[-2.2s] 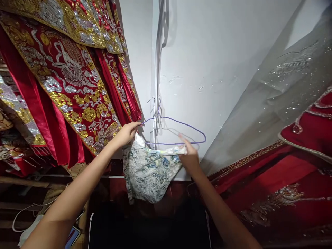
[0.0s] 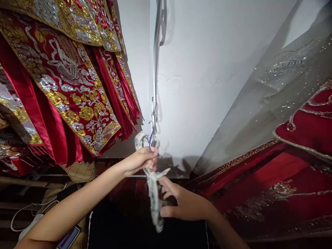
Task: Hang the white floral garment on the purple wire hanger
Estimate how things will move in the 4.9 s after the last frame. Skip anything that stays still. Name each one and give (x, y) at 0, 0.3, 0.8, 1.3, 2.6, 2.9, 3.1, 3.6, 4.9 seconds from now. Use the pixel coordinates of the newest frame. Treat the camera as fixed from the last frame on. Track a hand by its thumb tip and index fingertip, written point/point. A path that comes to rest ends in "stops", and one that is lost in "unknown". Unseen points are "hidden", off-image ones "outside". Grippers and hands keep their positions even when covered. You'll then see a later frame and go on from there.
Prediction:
white floral garment: (154, 192) (134, 182) (144, 163) (160, 148) (157, 152) (157, 153) (157, 154) (151, 155) (160, 155)
purple wire hanger: (151, 147) (142, 152) (147, 121) (152, 117) (151, 128) stops
left hand: (162, 154)/(160, 154) (138, 156)/(133, 161) (143, 113)/(140, 117) (147, 108)/(146, 113) (150, 180)/(149, 172) (156, 177)/(156, 176) (156, 181)/(156, 181) (156, 183)/(156, 185) (134, 151)/(133, 156)
right hand: (163, 217)/(153, 180) (164, 172)/(162, 154) (178, 172)/(171, 168) (178, 178)/(171, 178) (155, 174)/(157, 185) (156, 176)/(156, 184) (155, 181)/(153, 187) (160, 133)/(157, 139) (160, 160)/(157, 167)

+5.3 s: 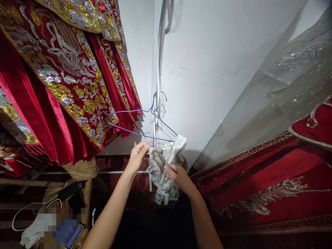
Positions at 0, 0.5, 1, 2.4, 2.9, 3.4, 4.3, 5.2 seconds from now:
white floral garment: (166, 173) (152, 180) (149, 175) (148, 170) (160, 156) (162, 159) (148, 202) (151, 179)
purple wire hanger: (145, 123) (145, 123) (145, 123) (173, 127) (156, 121) (157, 119) (149, 168) (153, 160)
left hand: (150, 147)/(151, 151) (148, 159)/(152, 156) (139, 167)/(140, 156) (138, 133)/(142, 126) (127, 123)/(129, 122) (128, 124)/(127, 122) (166, 151)/(170, 153) (149, 140)/(162, 131)
right hand: (166, 168)/(165, 176) (154, 160)/(151, 155) (154, 142)/(152, 136) (170, 147)/(169, 144) (197, 134)/(195, 134) unknown

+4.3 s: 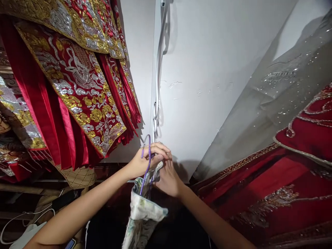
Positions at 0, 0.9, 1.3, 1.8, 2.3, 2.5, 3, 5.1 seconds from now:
white floral garment: (145, 207) (149, 185) (159, 164) (161, 160) (155, 156) (154, 156) (157, 155) (154, 192)
purple wire hanger: (147, 169) (151, 164) (161, 124) (158, 133) stops
left hand: (163, 156)/(167, 159) (148, 146)/(159, 138) (133, 140)/(126, 130) (148, 160)/(145, 166) (147, 171)/(147, 170) (149, 174)/(147, 168) (158, 182)/(157, 186) (152, 161)/(155, 159)
right hand: (150, 177)/(157, 151) (191, 151)/(193, 157) (198, 131)/(192, 132) (194, 152)/(194, 150) (150, 170)/(151, 184) (155, 173)/(154, 184) (160, 157)/(159, 163) unknown

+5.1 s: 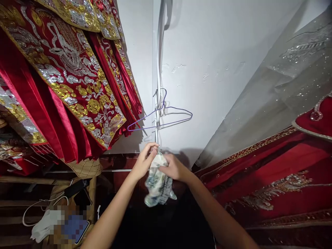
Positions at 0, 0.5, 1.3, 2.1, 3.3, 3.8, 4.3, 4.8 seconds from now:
white floral garment: (159, 181) (160, 176) (148, 175) (158, 163) (172, 154) (163, 155) (163, 167) (141, 190)
purple wire hanger: (162, 118) (162, 118) (162, 118) (162, 118) (162, 118) (162, 118) (146, 131) (145, 164)
left hand: (156, 152)/(159, 150) (156, 165)/(157, 154) (125, 164)/(127, 165) (129, 155)/(128, 157) (129, 129)/(131, 128) (126, 127)/(127, 127) (151, 125)/(151, 120) (144, 154)/(149, 149)

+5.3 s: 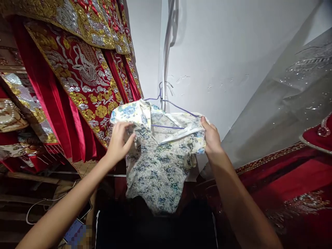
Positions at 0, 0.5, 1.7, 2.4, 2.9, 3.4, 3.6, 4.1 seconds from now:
white floral garment: (158, 154) (167, 156) (152, 151) (159, 152) (159, 155) (152, 151) (162, 152) (166, 186)
purple wire hanger: (163, 113) (163, 130) (159, 123) stops
left hand: (136, 135)/(133, 125) (152, 148)/(149, 150) (160, 165)/(159, 168) (158, 175)/(157, 180) (160, 133)/(163, 129) (119, 131)/(122, 132) (127, 151)/(129, 152) (167, 162)/(169, 164)
right hand: (201, 118)/(194, 119) (203, 139)/(198, 135) (161, 164)/(161, 177) (163, 129)/(163, 136) (167, 132)/(164, 137) (162, 153)/(161, 159) (165, 164)/(163, 171) (167, 168)/(163, 169)

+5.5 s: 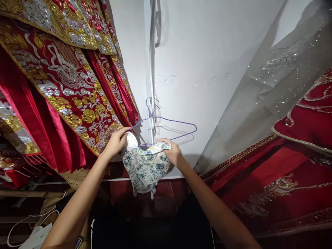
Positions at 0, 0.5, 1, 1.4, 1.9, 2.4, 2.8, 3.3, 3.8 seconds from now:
white floral garment: (146, 167) (160, 160) (158, 164) (159, 156) (157, 172) (142, 203) (158, 180) (166, 158) (159, 156)
purple wire hanger: (158, 129) (150, 124) (148, 125) (152, 119) (137, 137) (153, 179) (145, 151) (170, 123) (150, 132)
left hand: (128, 135)/(131, 129) (122, 128)/(124, 125) (122, 132)/(121, 130) (133, 118)/(134, 111) (131, 130)/(133, 135) (163, 151)/(151, 171) (143, 117)/(142, 132) (137, 133)/(132, 117) (142, 151)/(130, 143)
right hand: (166, 149)/(161, 142) (185, 132)/(183, 132) (196, 125)/(185, 129) (200, 121)/(196, 125) (183, 151)/(171, 155) (174, 160)/(176, 158) (181, 158)/(180, 162) (198, 129)/(195, 132) (183, 135)/(178, 140)

